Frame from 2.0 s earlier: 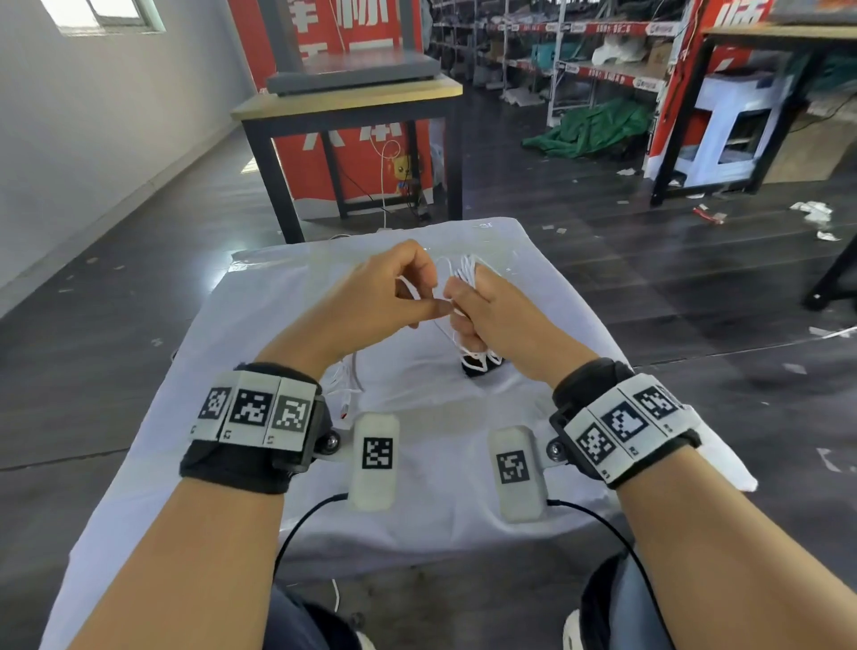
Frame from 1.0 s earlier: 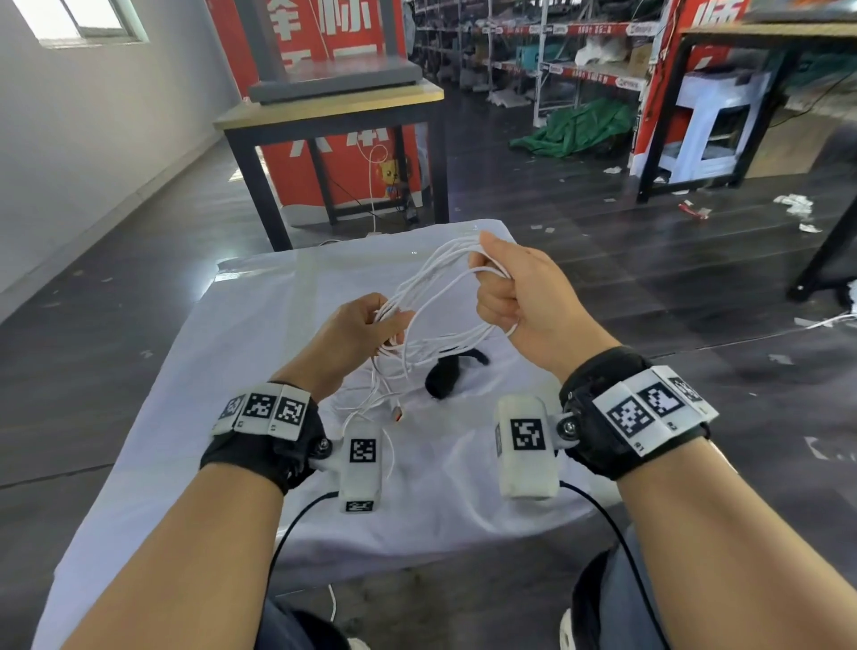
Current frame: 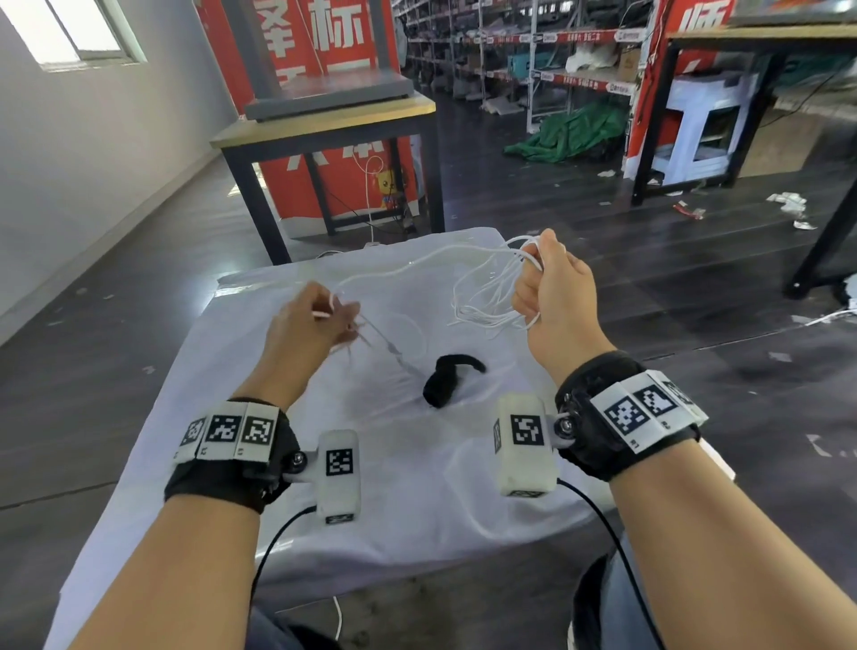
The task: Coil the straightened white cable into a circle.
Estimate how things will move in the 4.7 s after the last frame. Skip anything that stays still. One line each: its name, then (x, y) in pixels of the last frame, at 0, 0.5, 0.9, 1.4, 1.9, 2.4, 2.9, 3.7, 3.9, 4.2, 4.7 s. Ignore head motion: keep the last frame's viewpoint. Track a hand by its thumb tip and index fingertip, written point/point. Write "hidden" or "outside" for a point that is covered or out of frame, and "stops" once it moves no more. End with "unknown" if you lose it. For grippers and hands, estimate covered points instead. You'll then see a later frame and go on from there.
white cable: (493, 285) (505, 285) (504, 289) (451, 305) (452, 304) (504, 276) (495, 274) (465, 303) (451, 327) (445, 345) (445, 297)
left hand: (353, 299)/(342, 310) (317, 329)/(317, 322) (291, 335)/(330, 317) (426, 299)/(439, 290) (420, 292)/(435, 293) (398, 342)/(401, 342) (372, 298)/(381, 305) (414, 280)/(396, 237) (441, 299)/(407, 212) (435, 296)/(430, 271) (431, 302)/(423, 313)
right hand: (542, 238)/(532, 263) (559, 238)/(544, 261) (546, 240)/(530, 264) (473, 248)/(465, 282) (465, 250)/(450, 282) (527, 224)/(505, 248) (507, 235)/(495, 255) (483, 235)/(481, 254) (443, 269)/(441, 296) (428, 276)/(428, 314) (485, 211)/(478, 239)

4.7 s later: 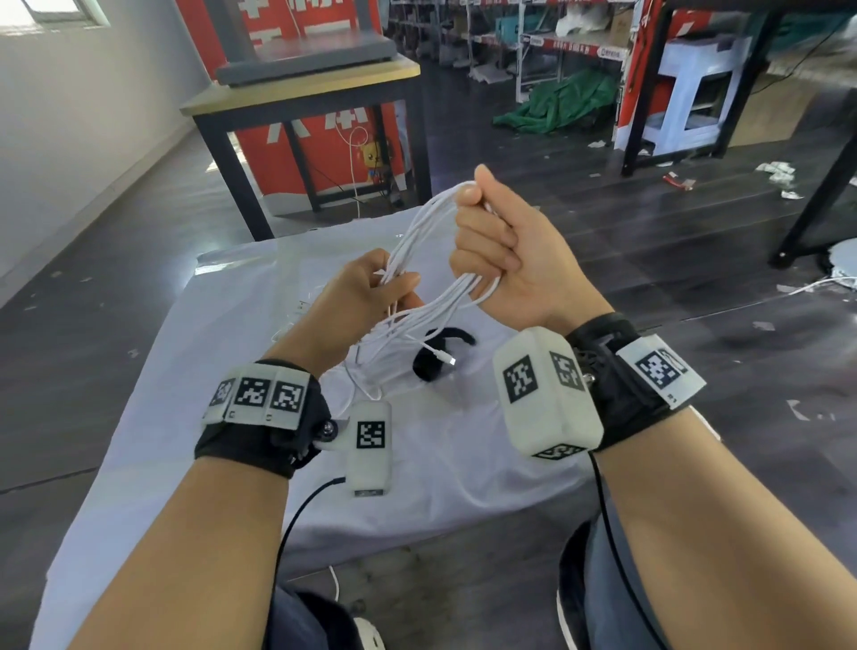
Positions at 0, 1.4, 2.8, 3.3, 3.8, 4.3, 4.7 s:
white cable: (431, 268) (483, 229) (478, 245) (499, 212) (478, 220) (436, 247) (454, 238)
left hand: (418, 274)/(409, 286) (387, 336)/(393, 339) (339, 308)/(353, 277) (217, 261)/(231, 252) (237, 328)/(251, 346) (239, 279)/(258, 225) (325, 404)/(331, 388)
right hand: (471, 174)/(464, 203) (488, 183)/(459, 203) (486, 170)/(486, 206) (541, 124)/(524, 154) (521, 101)/(508, 137) (452, 143)/(446, 176) (493, 123)/(475, 160)

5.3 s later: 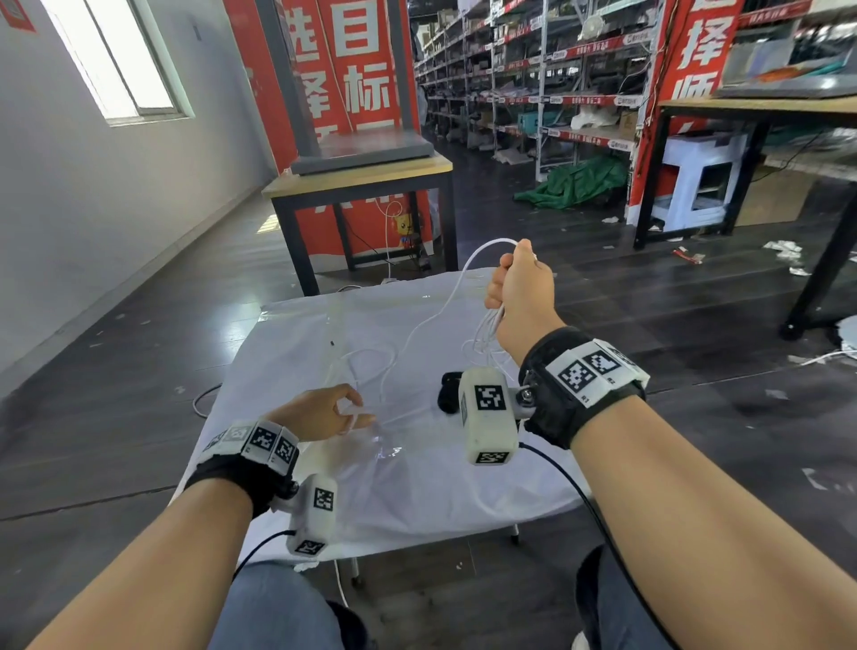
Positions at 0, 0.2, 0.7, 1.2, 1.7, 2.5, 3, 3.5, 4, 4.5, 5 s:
white cable: (482, 315) (487, 316) (498, 313) (484, 326) (458, 334) (438, 322) (452, 297) (480, 297) (524, 268) (509, 281) (458, 314)
left hand: (362, 417)/(358, 411) (332, 367)/(340, 354) (289, 337)/(298, 332) (319, 364)/(320, 333) (416, 283)/(430, 276) (427, 286)/(447, 316) (414, 331)/(429, 343) (404, 383)/(424, 385) (395, 322)/(406, 325) (405, 335)/(400, 344) (444, 330)/(431, 339)
right hand: (523, 246)/(506, 264) (531, 247)/(513, 267) (544, 251)/(525, 270) (517, 259)/(506, 280) (456, 264)/(456, 291) (458, 241)/(466, 272) (531, 237)/(516, 252) (499, 254)/(498, 255) (499, 258)/(493, 252) (478, 264)/(464, 268) (425, 311)/(428, 324)

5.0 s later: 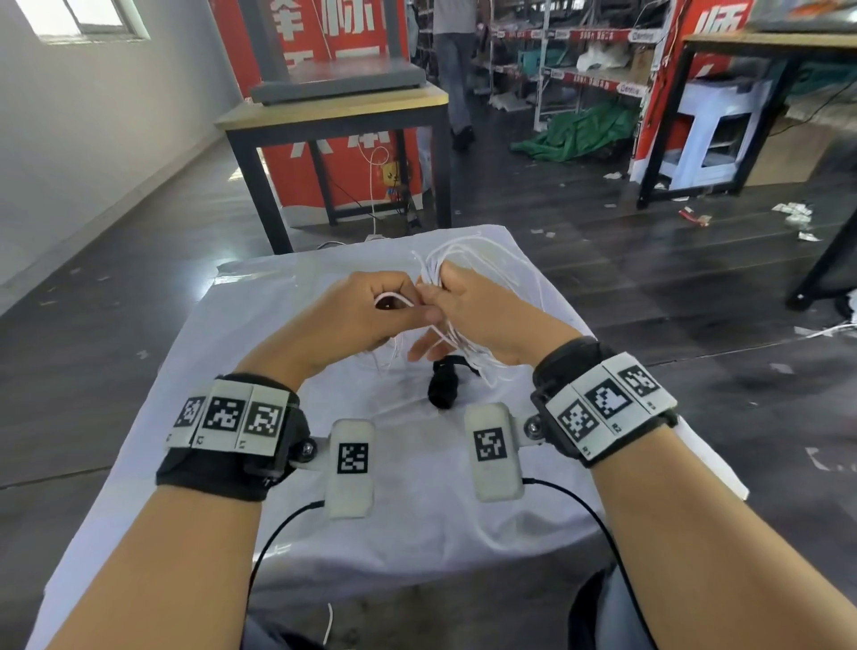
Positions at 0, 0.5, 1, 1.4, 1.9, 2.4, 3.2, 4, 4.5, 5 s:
white cable: (462, 288) (479, 298) (471, 291) (436, 312) (430, 306) (420, 303) (400, 301) (406, 312) (409, 332) (501, 273)
left hand: (442, 311)/(425, 323) (414, 313)/(415, 317) (436, 313)/(427, 287) (429, 303)/(442, 306) (394, 279)/(399, 282) (378, 289)/(397, 295) (354, 281)/(378, 259) (368, 274)/(384, 274) (353, 293)/(384, 281) (354, 274)/(358, 299)
right hand: (417, 283)/(420, 301) (444, 282)/(435, 298) (436, 292)/(450, 303) (410, 279)/(438, 329) (452, 249)/(445, 279) (448, 261)/(444, 287) (425, 278)/(442, 304) (408, 315)/(438, 326) (415, 300)/(399, 365) (543, 220)/(535, 241)

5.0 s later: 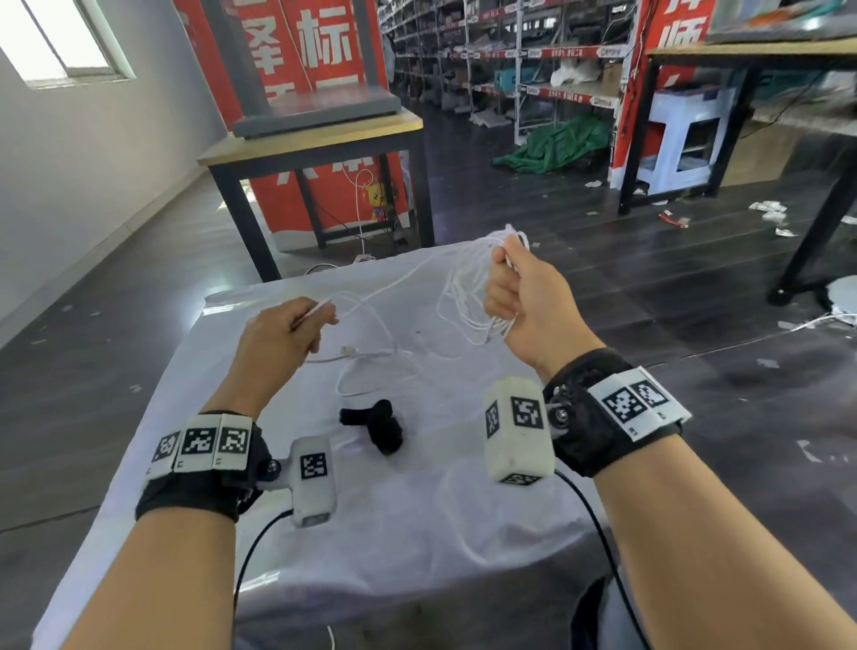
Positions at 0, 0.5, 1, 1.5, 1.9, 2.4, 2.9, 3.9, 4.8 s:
white cable: (471, 292) (497, 308) (478, 311) (490, 309) (487, 303) (482, 305) (423, 331) (423, 308) (485, 295)
left hand: (331, 301)/(336, 324) (210, 345)/(226, 328) (245, 313)/(247, 292) (353, 341)/(355, 371) (315, 311)/(315, 307) (264, 377)/(276, 356) (392, 319)/(368, 247) (372, 298)/(379, 348) (344, 337)/(345, 348)
right hand: (507, 239)/(499, 260) (532, 264)/(526, 276) (499, 266)/(494, 282) (513, 260)/(508, 274) (510, 264)/(500, 279) (505, 264)/(493, 280) (420, 285)/(426, 314) (460, 221)/(466, 250) (569, 235)/(543, 244)

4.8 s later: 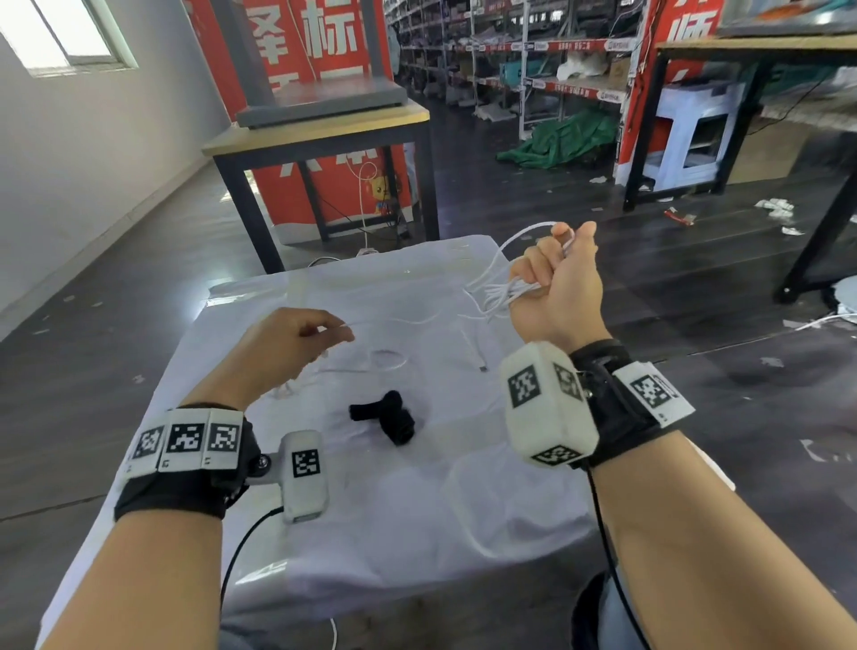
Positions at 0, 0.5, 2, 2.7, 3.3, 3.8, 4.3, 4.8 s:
white cable: (495, 288) (466, 289) (537, 295) (517, 297) (486, 290) (461, 307) (451, 315) (506, 309)
left hand: (352, 329)/(353, 341) (424, 377)/(441, 366) (260, 321)/(255, 308) (447, 340)/(455, 356) (296, 272)/(301, 282) (285, 260)/(296, 256) (361, 318)/(385, 324) (390, 381)/(398, 385)
right hand: (581, 228)/(555, 237) (432, 285)/(418, 283) (487, 286)/(486, 290) (466, 285)/(464, 300) (530, 243)/(521, 257) (480, 261)/(481, 278) (474, 247)/(484, 259) (542, 252)/(552, 258)

